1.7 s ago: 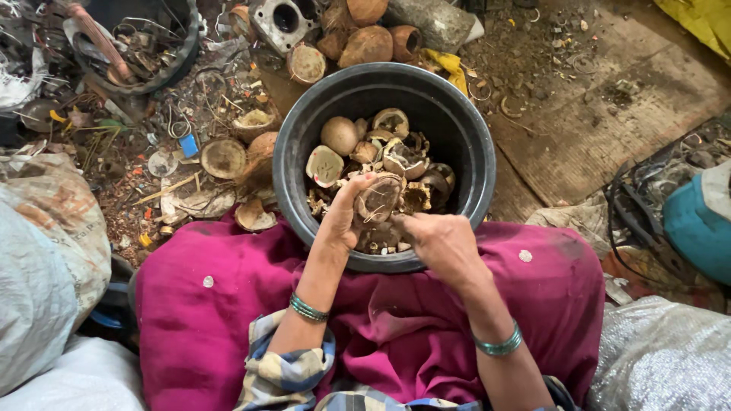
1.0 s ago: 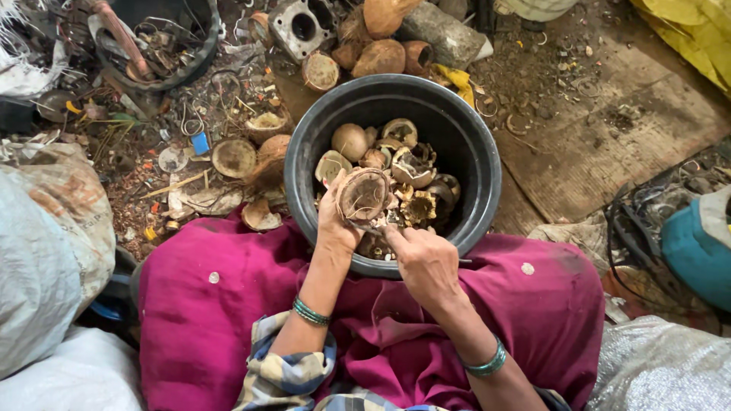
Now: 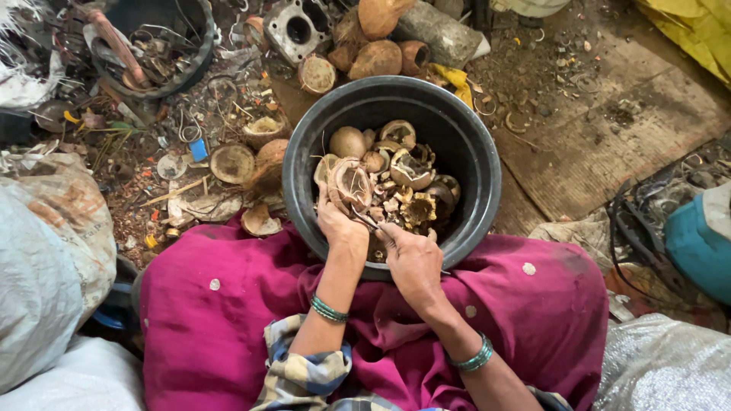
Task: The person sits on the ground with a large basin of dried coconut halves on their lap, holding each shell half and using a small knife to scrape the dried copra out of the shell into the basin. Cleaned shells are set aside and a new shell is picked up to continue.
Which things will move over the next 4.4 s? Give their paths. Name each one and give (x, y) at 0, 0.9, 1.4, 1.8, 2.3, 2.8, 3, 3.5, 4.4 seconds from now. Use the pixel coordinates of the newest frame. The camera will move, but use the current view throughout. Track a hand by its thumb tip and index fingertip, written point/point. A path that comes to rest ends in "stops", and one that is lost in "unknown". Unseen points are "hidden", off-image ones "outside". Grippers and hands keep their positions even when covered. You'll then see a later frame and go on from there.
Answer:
small metal knife: (370, 223) (379, 226) (383, 226) (369, 225) (390, 229) (383, 239) (382, 239) (385, 239) (374, 240)
brown coconut shell half: (351, 186) (362, 186) (370, 193) (362, 191) (375, 198) (364, 209) (362, 210) (363, 214) (367, 205)
left hand: (320, 181)/(336, 167) (332, 172)/(344, 165) (339, 177)/(356, 171) (330, 172)/(350, 167) (344, 172)/(384, 174) (331, 174)/(363, 170) (331, 175)/(361, 176) (344, 178)/(372, 183) (336, 173)/(377, 175)
right hand: (379, 232)/(381, 227) (397, 241)/(393, 236) (396, 235)/(395, 236) (381, 240)/(379, 229) (412, 244)/(397, 225) (389, 246)/(390, 231) (391, 246)/(388, 230) (402, 251)/(389, 234) (386, 250)/(383, 234)

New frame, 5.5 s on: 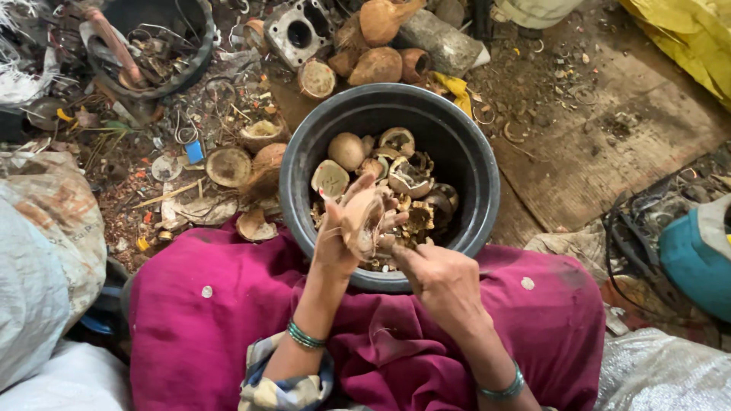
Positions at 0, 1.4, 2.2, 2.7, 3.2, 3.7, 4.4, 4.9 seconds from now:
small metal knife: (385, 249) (384, 234) (386, 231) (381, 240) (387, 239) (374, 238) (379, 237) (391, 228)
brown coconut shell half: (363, 223) (353, 191) (356, 197) (366, 202) (345, 200) (355, 207) (364, 207) (360, 196)
left hand: (331, 203)/(372, 176) (334, 173)/(351, 159) (338, 179)/(360, 167) (355, 177)/(377, 172) (333, 176)/(351, 168) (342, 178)/(362, 175) (349, 180)/(374, 173) (338, 175)/(357, 168)
right hand: (398, 259)/(397, 249) (384, 236)/(386, 231) (399, 252)/(389, 236) (401, 257)/(397, 252) (409, 252)/(407, 248) (384, 248)/(384, 238) (389, 245)/(394, 245) (399, 236)/(400, 245)

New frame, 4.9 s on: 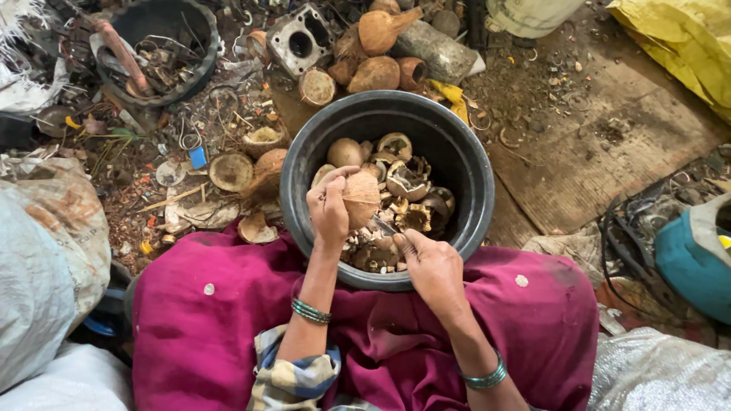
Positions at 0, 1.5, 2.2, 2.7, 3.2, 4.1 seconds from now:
small metal knife: (388, 228) (392, 233) (387, 219) (422, 207) (406, 220) (411, 209)
brown coconut shell half: (359, 199) (365, 212) (363, 212) (388, 196) (370, 205) (352, 198)
round dried copra half: hidden hidden hidden hidden (381, 215) (378, 254)
left hand: (337, 178)/(356, 171) (343, 179)/(370, 184) (345, 174)/(371, 184) (403, 213)/(367, 160) (366, 194)/(376, 181) (338, 174)/(350, 173)
right hand: (396, 236)/(398, 245) (397, 237)/(405, 248) (406, 244)/(399, 214) (439, 230)/(432, 214) (418, 238)/(416, 235) (420, 222)/(426, 222)

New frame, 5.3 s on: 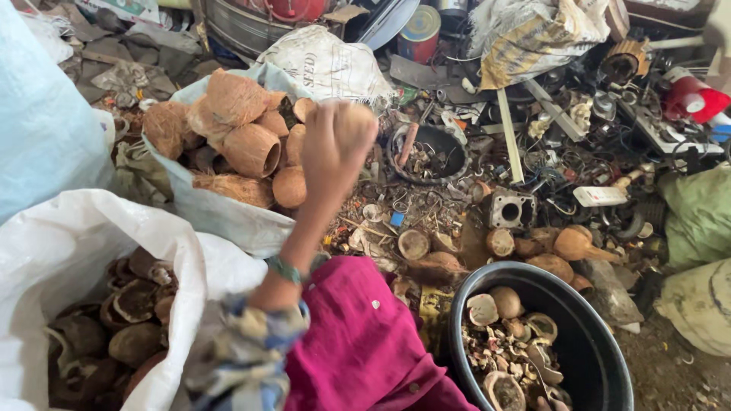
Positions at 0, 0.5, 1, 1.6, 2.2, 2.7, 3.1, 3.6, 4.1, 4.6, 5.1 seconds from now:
small metal knife: hidden hidden hidden (535, 393) (530, 394) (529, 392) (560, 389) (615, 287) (609, 280) (602, 272) (696, 279)
elongated reddish coconut shell: (579, 282) (579, 282) (579, 282) (579, 282) (579, 282) (579, 282) (579, 282) (579, 282) (579, 282) (582, 284) (637, 272)
left hand: (372, 124)/(346, 109) (307, 78)/(315, 55) (308, 80)/(292, 73) (430, 208)/(418, 187) (428, 265)/(423, 242) (471, 274)/(471, 260) (468, 270)/(470, 257) (477, 290)/(491, 271) (475, 293)/(492, 277) (475, 292)/(492, 278) (482, 286)/(498, 271)

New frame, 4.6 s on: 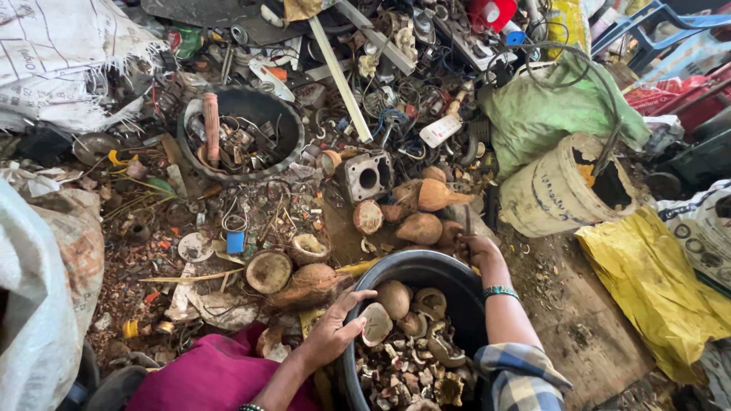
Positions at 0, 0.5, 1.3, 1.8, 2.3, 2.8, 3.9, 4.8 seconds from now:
small metal knife: (468, 226) (549, 224) outside (524, 377) (502, 384) (482, 404) (488, 387) outside
elongated reddish coconut shell: (451, 235) (497, 218) (443, 351) (422, 315) (410, 325) (408, 334) (394, 330) (402, 346)
left hand: (362, 321)/(375, 294) (368, 316)/(379, 288) (442, 383)/(447, 334) (405, 303)/(443, 307) (399, 305)/(414, 300) (394, 307)/(411, 306) (375, 306)/(402, 299) (397, 309)/(413, 312)
right hand: (448, 225)/(445, 225) (522, 225)/(513, 211) (511, 402)/(492, 372) (525, 389)/(515, 368) (515, 410)/(514, 390) outside outside/(501, 390) outside

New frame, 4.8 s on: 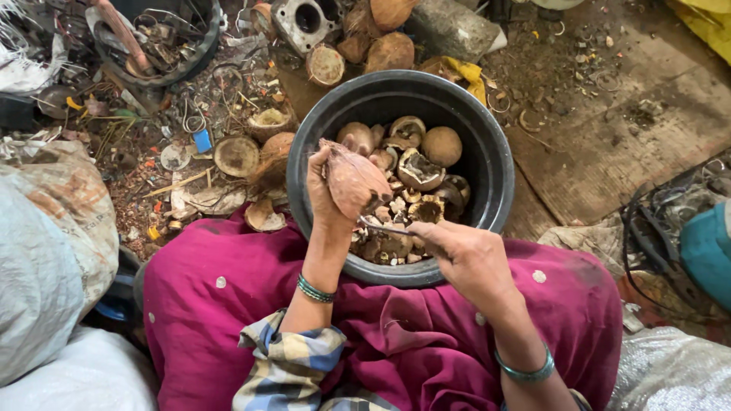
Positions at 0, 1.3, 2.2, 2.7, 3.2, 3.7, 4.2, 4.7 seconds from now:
small metal knife: (394, 229) (389, 233) (380, 251) (379, 247) (381, 251) (376, 231) (384, 243) (381, 249)
elongated reddish coconut shell: (358, 183) (364, 192) (353, 211) (355, 212) (360, 212) (349, 195) (352, 207) (360, 210)
left hand: (325, 147)/(351, 145) (347, 151)/(361, 162) (340, 170)/(366, 184) (340, 168)/(361, 180) (348, 170)/(366, 183) (319, 166)/(348, 169) (336, 168)/(358, 178) (346, 168)/(363, 180)
right hand: (424, 246)/(415, 226) (415, 245)/(399, 232) (395, 260)/(404, 258) (404, 258)/(403, 254) (408, 258)/(402, 257) (410, 244)/(395, 234) (410, 255)/(405, 251) (405, 257)/(400, 257)

